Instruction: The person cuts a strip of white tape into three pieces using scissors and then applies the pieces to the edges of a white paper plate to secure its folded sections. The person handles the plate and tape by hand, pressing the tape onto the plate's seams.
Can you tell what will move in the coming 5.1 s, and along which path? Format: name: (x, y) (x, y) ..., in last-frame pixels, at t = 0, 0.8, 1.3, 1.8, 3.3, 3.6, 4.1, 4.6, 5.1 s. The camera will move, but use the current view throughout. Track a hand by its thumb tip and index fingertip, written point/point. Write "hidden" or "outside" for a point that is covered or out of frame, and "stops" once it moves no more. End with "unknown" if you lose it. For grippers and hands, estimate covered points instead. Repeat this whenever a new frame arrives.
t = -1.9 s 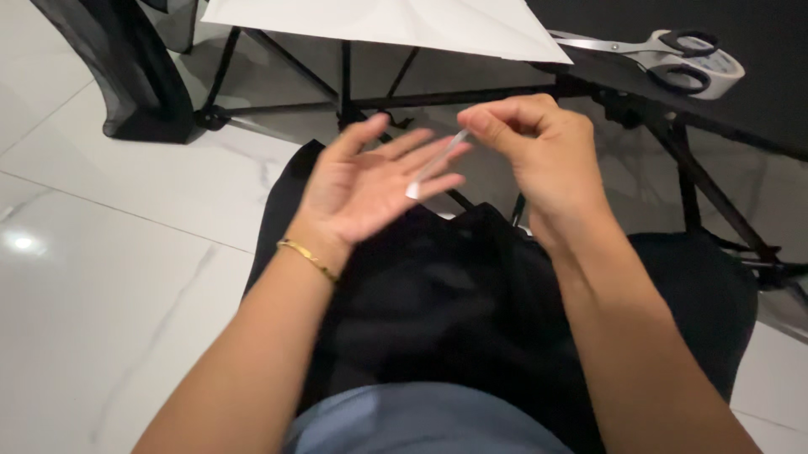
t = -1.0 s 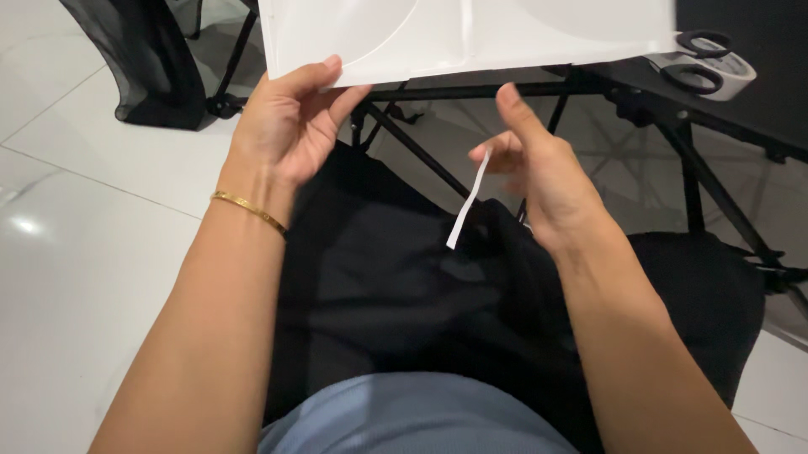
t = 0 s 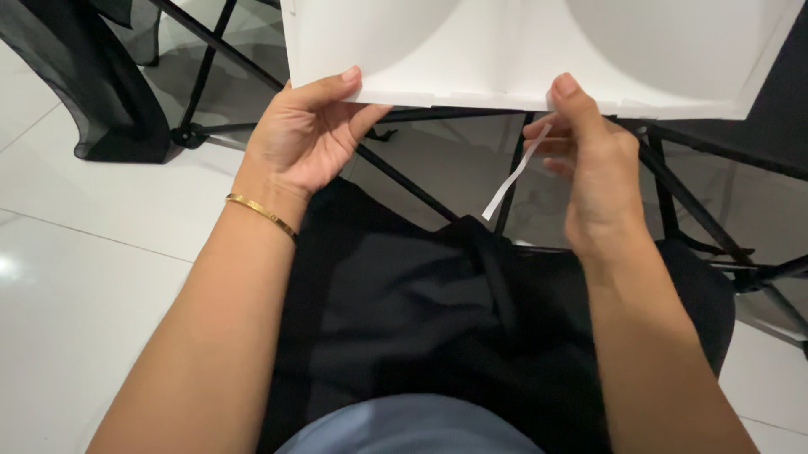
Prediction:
white folded paper plate: (530, 43) (514, 43) (508, 44) (507, 55) (455, 45) (459, 40) (438, 33) (388, 42) (378, 39)
narrow strip of white tape: (515, 174) (510, 170) (507, 154) (508, 172) (478, 202) (480, 202) (480, 197) (594, 120) (644, 57)
left hand: (349, 70)/(366, 47) (364, 71)/(379, 54) (377, 65)/(392, 50) (399, 63)/(406, 54) (448, 105)/(437, 82) (313, 39)/(377, 55) (381, 32)/(396, 39) (505, 68)/(486, 63) (513, 67)/(533, 76)
right hand: (566, 91)/(537, 132) (547, 89)/(528, 135) (542, 86)/(523, 112) (538, 102)/(523, 135) (498, 151)/(498, 165) (500, 151)/(500, 169) (510, 145)/(503, 160) (671, 117)/(644, 116) (714, 48)/(701, 50)

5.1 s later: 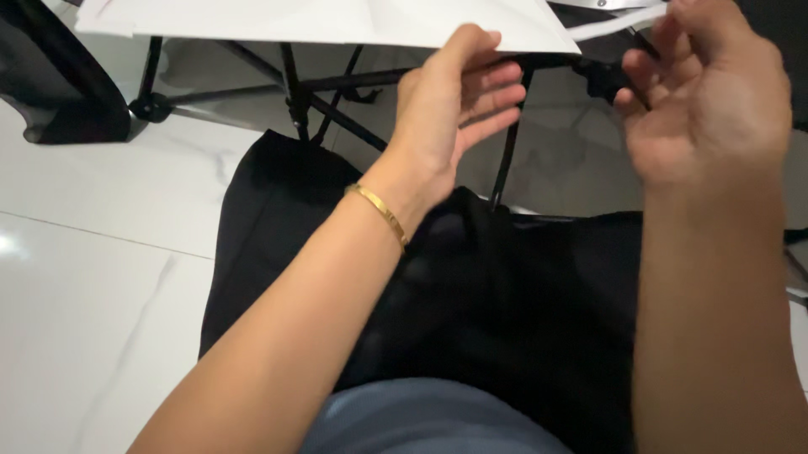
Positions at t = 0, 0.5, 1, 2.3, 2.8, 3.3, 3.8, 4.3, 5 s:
white folded paper plate: (335, 15) (327, 10) (322, 9) (310, 3) (317, 8) (329, 1) (325, 3) outside outside
narrow strip of white tape: (619, 24) (611, 20) (599, 30) (591, 28) (586, 40) (597, 54) (580, 71) (610, 66) (625, 78)
left hand: (481, 40)/(503, 49) (494, 49)/(505, 68) (515, 47)/(513, 71) (546, 49)/(543, 69) (550, 49)/(545, 65) (557, 41)/(553, 64) (547, 50)/(541, 70) (487, 53)/(486, 78) (490, 42)/(502, 86)
right hand: (691, 10)/(676, 13) (642, 10)/(646, 5) (622, 15)/(628, 13) (563, 39)/(607, 8) (560, 52)/(600, 29) (573, 52)/(617, 33) (562, 65)/(594, 53) (608, 66)/(624, 44) (633, 68)/(662, 46)

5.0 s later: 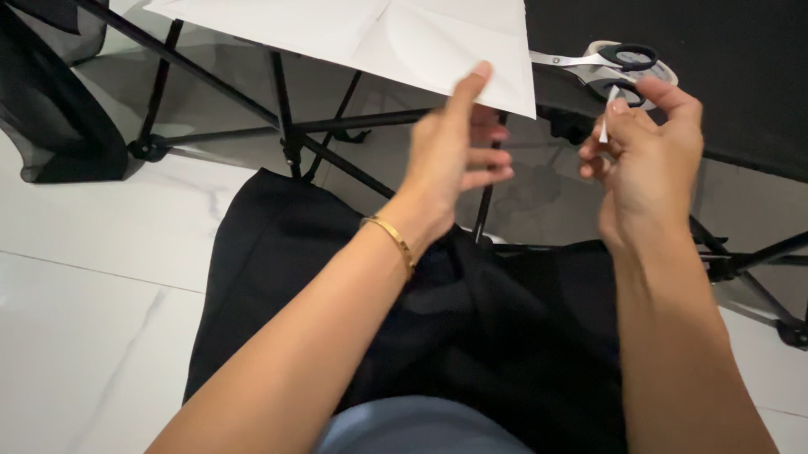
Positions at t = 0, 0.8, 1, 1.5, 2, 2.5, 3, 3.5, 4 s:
white folded paper plate: (385, 28) (380, 46) (380, 47) (382, 49) (359, 47) (345, 42) (364, 34) (367, 42) (362, 46)
narrow strip of white tape: (609, 113) (589, 110) (587, 113) (582, 122) (553, 161) (588, 120) (574, 133) (569, 137) (566, 141)
left hand: (486, 79)/(497, 117) (451, 103)/(463, 99) (452, 106)/(464, 99) (454, 107)/(462, 102) (440, 106)/(451, 98) (427, 100)/(442, 93) (446, 103)/(460, 100) (453, 114)/(467, 111) (448, 120)/(466, 122)
right hand: (615, 105)/(641, 86) (596, 102)/(621, 91) (592, 105)/(618, 92) (592, 106)/(596, 100) (554, 146)/(607, 96) (599, 95)/(631, 66) (586, 104)/(618, 79) (581, 110)/(615, 94) (582, 116)/(621, 100)

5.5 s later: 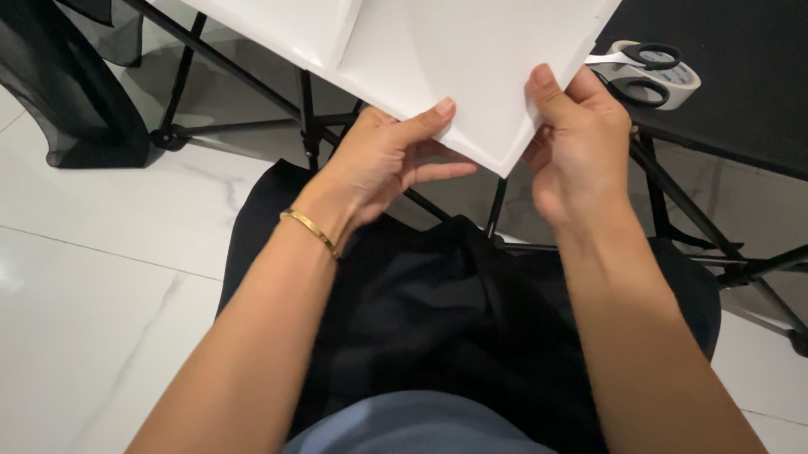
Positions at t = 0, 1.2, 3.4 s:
white folded paper plate: (404, 44) (374, 57) (197, 29)
left hand: (451, 102)/(465, 97) (310, 90)/(325, 92) outside
right hand: (542, 71)/(530, 56) (534, 85)/(511, 69) outside

